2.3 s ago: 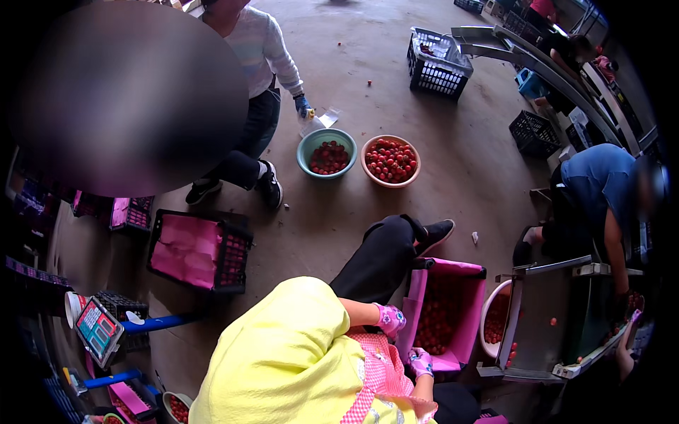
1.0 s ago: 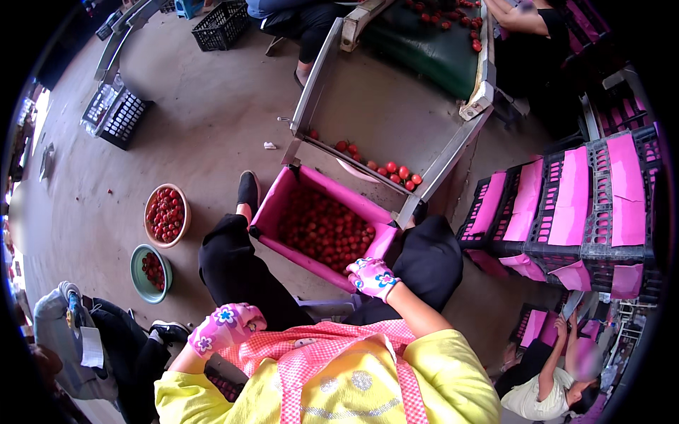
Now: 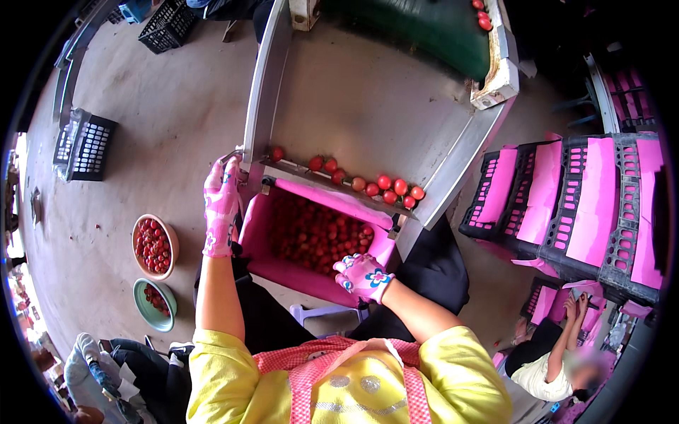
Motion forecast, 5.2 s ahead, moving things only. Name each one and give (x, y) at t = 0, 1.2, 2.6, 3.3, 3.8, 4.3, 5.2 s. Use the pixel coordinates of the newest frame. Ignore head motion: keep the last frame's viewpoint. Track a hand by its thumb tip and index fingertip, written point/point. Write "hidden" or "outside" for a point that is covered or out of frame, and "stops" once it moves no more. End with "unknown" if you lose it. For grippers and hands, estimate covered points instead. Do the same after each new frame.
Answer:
metal chute tray: (361, 122) (366, 112) (361, 103) (355, 106) (357, 105) (356, 107) (363, 109)
left hand: (232, 164)/(238, 158) (233, 167)/(239, 145) (192, 267)/(189, 271) (195, 278)/(195, 277) (195, 283)/(194, 282) (195, 274)/(195, 272) (222, 162)/(232, 149)
right hand: (344, 283)/(343, 277) (421, 160)/(428, 144) (422, 156)/(422, 145) (423, 157)/(423, 145) (421, 155)/(421, 146) (424, 158)/(423, 147) (432, 156)/(431, 144)

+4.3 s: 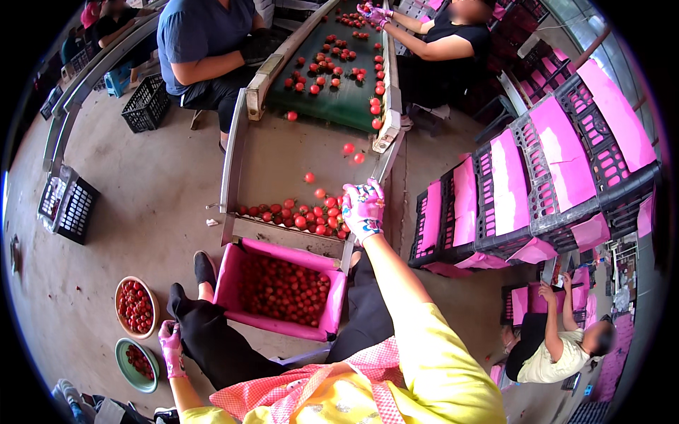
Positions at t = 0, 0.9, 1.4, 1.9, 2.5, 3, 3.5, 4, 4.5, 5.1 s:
left hand: (178, 324)/(177, 322) (204, 216)/(210, 208) (208, 219)/(215, 216) (219, 259)/(222, 256) (224, 252)/(220, 254) (225, 255)/(221, 253) (226, 256)/(222, 255) (228, 257)/(224, 255) (227, 257)/(223, 256) (217, 239)/(215, 241)
right hand: (348, 199)/(346, 191) (353, 195)/(351, 187) (353, 194)/(351, 186) (353, 194)/(350, 187) (351, 194)/(351, 186) (329, 234)/(329, 220) (336, 228)/(340, 209) (320, 260)/(319, 238) (268, 245)/(259, 228) (326, 294)/(319, 285)

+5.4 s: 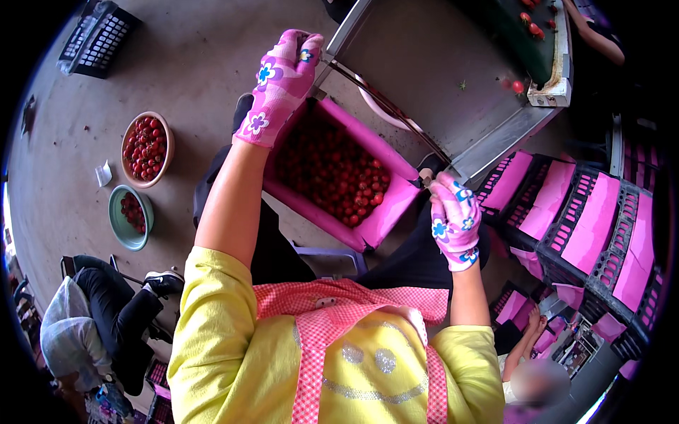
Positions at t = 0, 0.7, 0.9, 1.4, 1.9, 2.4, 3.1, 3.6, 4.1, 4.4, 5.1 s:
metal chute tray: (435, 79) (435, 79) (441, 74) (445, 66) (433, 65) (441, 61) (434, 62) (438, 62) (441, 63) (440, 59) (441, 65)
left hand: (311, 43)/(309, 42) (275, 76)/(273, 70) (257, 98)/(251, 91) (234, 107)/(229, 98) (236, 128)/(234, 123) (277, 124)/(273, 119) (294, 85)/(300, 74) (300, 96)/(296, 84) (302, 101)/(295, 88) (295, 98)/(295, 89) (297, 83)/(302, 71)
right hand: (435, 196)/(435, 185) (485, 127)/(489, 115) (485, 129)/(489, 116) (488, 128)/(490, 114) (484, 123)/(485, 109) (485, 127)/(486, 114) (481, 133)/(481, 121) stops

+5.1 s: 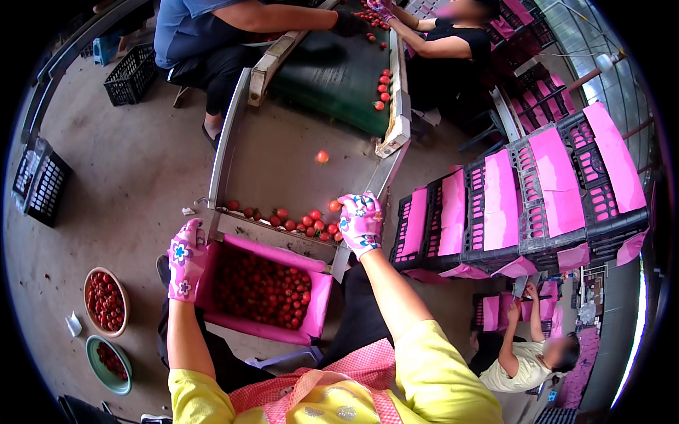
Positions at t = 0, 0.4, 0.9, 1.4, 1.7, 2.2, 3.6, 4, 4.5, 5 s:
left hand: (199, 233)/(200, 223) (198, 231)/(199, 214) (205, 225)/(203, 200) (209, 221)/(201, 201) (208, 221)/(200, 200) (211, 222)/(202, 191) (214, 219)/(203, 192) (212, 210)/(206, 191) (200, 197)/(206, 195) (197, 204)/(205, 201)
right hand: (347, 207)/(344, 202) (346, 207)/(343, 201) (348, 206)/(345, 200) (354, 205)/(350, 193) (358, 203)/(360, 186) (374, 201)/(395, 189) stops

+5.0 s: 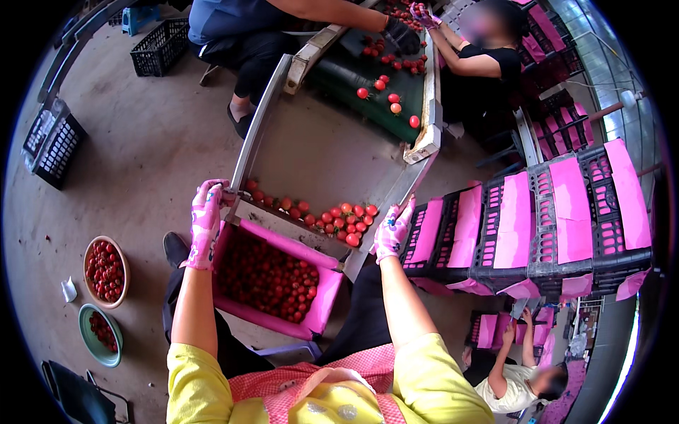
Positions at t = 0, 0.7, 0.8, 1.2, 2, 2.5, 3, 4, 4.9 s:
metal chute tray: (318, 164) (318, 167) (319, 167) (316, 165) (318, 175) (319, 185) (310, 191) (302, 206) (222, 253)
left hand: (218, 185)/(226, 183) (215, 186)/(224, 186) (214, 186)/(224, 186) (215, 186)/(226, 186) (211, 206)/(219, 195) (224, 228)/(220, 227) (226, 224)/(220, 227) (212, 212)/(211, 208) (197, 246)/(187, 230)
right hand: (396, 206)/(415, 198) (394, 206)/(413, 199) (395, 206)/(414, 199) (395, 206)/(412, 199) (399, 205)/(417, 197) (364, 213)/(368, 198) (323, 261)/(327, 248) (301, 301)/(296, 293) (309, 320)/(308, 315)

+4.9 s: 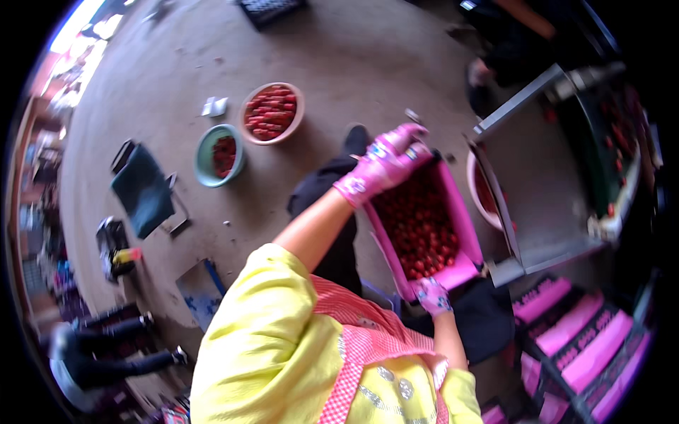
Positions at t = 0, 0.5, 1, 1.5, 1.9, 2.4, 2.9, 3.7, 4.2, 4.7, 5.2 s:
left hand: (424, 153)/(424, 135) (324, 212)/(317, 192) (324, 203)/(315, 184) (322, 207)/(315, 190) (307, 209)/(302, 192) (473, 287)/(516, 235) unknown
right hand: (417, 286)/(419, 282) (410, 258)/(410, 258) (402, 251)/(403, 253) (417, 263)/(418, 266) (409, 268)/(410, 266) (417, 288)/(419, 284) (418, 288)/(420, 288) (558, 349)/(581, 337) unknown

